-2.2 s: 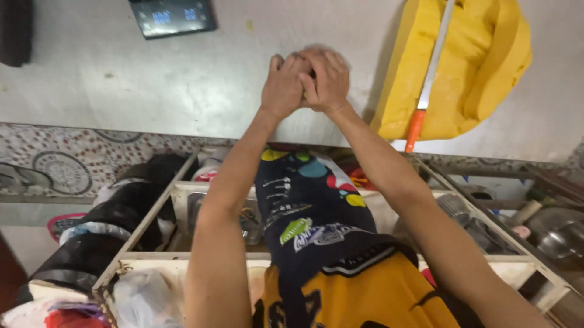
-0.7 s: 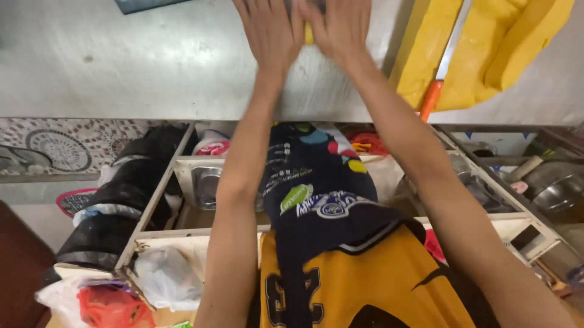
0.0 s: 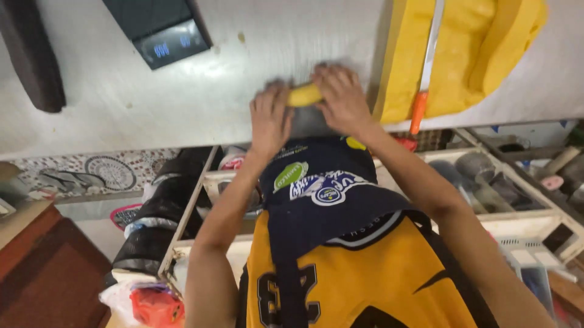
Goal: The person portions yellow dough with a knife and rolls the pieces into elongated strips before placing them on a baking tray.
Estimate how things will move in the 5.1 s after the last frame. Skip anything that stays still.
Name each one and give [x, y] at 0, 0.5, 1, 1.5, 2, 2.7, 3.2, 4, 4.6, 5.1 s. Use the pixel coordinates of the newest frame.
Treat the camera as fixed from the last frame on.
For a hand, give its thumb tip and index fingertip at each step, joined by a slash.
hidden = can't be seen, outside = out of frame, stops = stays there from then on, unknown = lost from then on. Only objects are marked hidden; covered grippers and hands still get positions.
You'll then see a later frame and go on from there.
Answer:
yellow dough piece: hidden hidden hidden hidden outside [300, 87] [298, 81] [301, 90] stops
right hand: [314, 109]/[310, 78] [306, 120]/[308, 84] unknown

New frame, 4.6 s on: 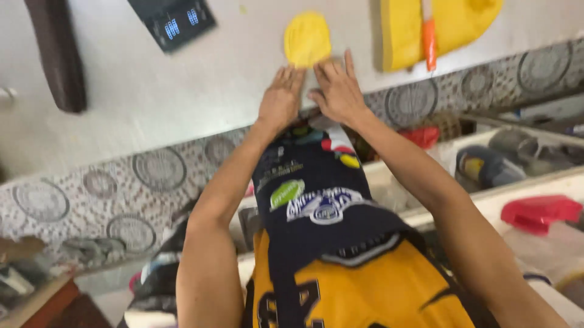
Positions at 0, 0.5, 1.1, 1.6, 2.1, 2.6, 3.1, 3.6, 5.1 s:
yellow dough piece: [308, 40] [310, 38] [308, 43] [305, 40] [305, 43] [305, 31] [305, 37] [306, 55] hidden
left hand: [294, 89]/[302, 62] [297, 98]/[308, 69] [305, 57]/[308, 42] [317, 41]/outside [317, 51]/outside [321, 62]/[313, 11] [319, 59]/[313, 18] [316, 50]/[311, 14] [309, 48]/[294, 24]
right hand: [307, 87]/[315, 59] [308, 92]/[316, 62] [316, 46]/[316, 38] [297, 18]/[304, 9] [298, 7]/[303, 6] [303, 16]/[310, 20] [300, 24]/[309, 28] [300, 28]/[309, 34] [309, 46]/[311, 13]

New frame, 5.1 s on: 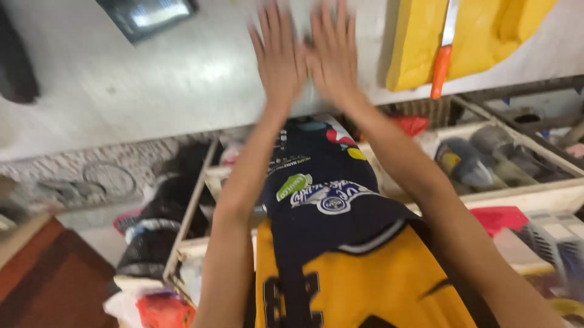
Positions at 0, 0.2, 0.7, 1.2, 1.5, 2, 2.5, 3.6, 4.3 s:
yellow dough piece: hidden [303, 73] [306, 68] outside hidden hidden hidden hidden hidden
yellow dough piece: hidden hidden hidden outside outside [311, 56] [308, 51] [302, 50] [310, 54]
left hand: [305, 56]/[290, 23] [229, 40]/[214, 12] [298, 84]/[302, 57] outside outside [302, 80]/[296, 46] [295, 61]/[301, 27] [288, 86]/[302, 73] [287, 75]/[292, 67]
right hand: [305, 65]/[312, 23] [359, 46]/[372, 15] [322, 87]/[313, 60] outside outside [308, 78]/[323, 36] [304, 82]/[318, 27] [302, 102]/[309, 70] [330, 76]/[332, 64]

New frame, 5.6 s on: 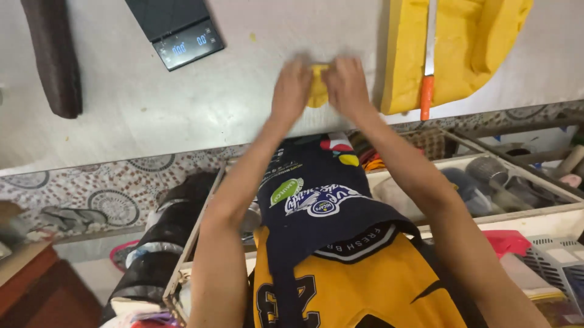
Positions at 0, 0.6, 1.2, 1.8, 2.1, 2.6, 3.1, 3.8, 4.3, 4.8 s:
yellow dough piece: [318, 86] [309, 99] [311, 85] [307, 89] [307, 98] [308, 81] [309, 83] [306, 95] [304, 104] [312, 100]
left hand: [309, 82]/[312, 73] [314, 90]/[312, 64] [312, 89]/[319, 71] [317, 89]/[318, 51] [314, 81]/[317, 61] [318, 93]/[317, 55] [321, 97]/[318, 60] [307, 90]/[313, 73] [314, 106]/[313, 74] [287, 88]/[278, 56]
right hand: [321, 79]/[324, 79] [298, 75]/[307, 64] [308, 70]/[314, 63] [311, 60]/[316, 45] [310, 66]/[314, 53] [312, 61]/[315, 48] [309, 63]/[313, 52] [305, 79]/[310, 66] [304, 80]/[305, 65] [335, 107]/[342, 64]

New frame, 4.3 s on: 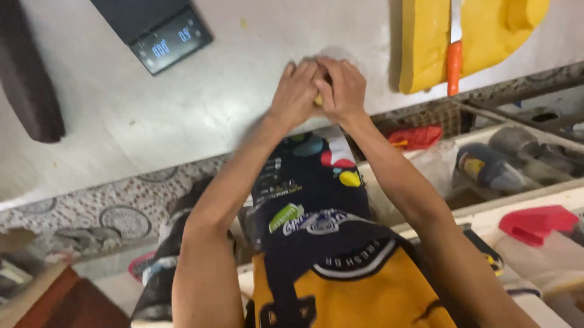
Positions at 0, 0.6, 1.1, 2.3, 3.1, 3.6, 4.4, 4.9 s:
yellow dough piece: [318, 97] [328, 90] [319, 59] hidden [316, 62] [290, 3] outside outside
left hand: [327, 97]/[324, 60] [299, 83]/[285, 45] [311, 58]/[300, 28] unknown
right hand: [317, 70]/[315, 52] [351, 95]/[357, 44] [315, 65]/[318, 26] unknown

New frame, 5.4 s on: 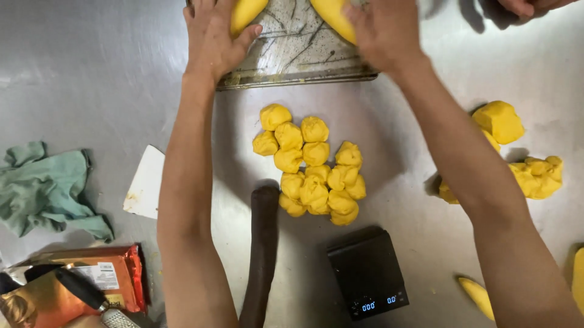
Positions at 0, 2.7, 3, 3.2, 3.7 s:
yellow dough piece: [336, 16] hidden [350, 0] stops
left hand: [258, 27]/outside [232, 152]/[216, 129] [231, 153]/[214, 129] [230, 152]/[213, 128] [208, 121]/[185, 104]

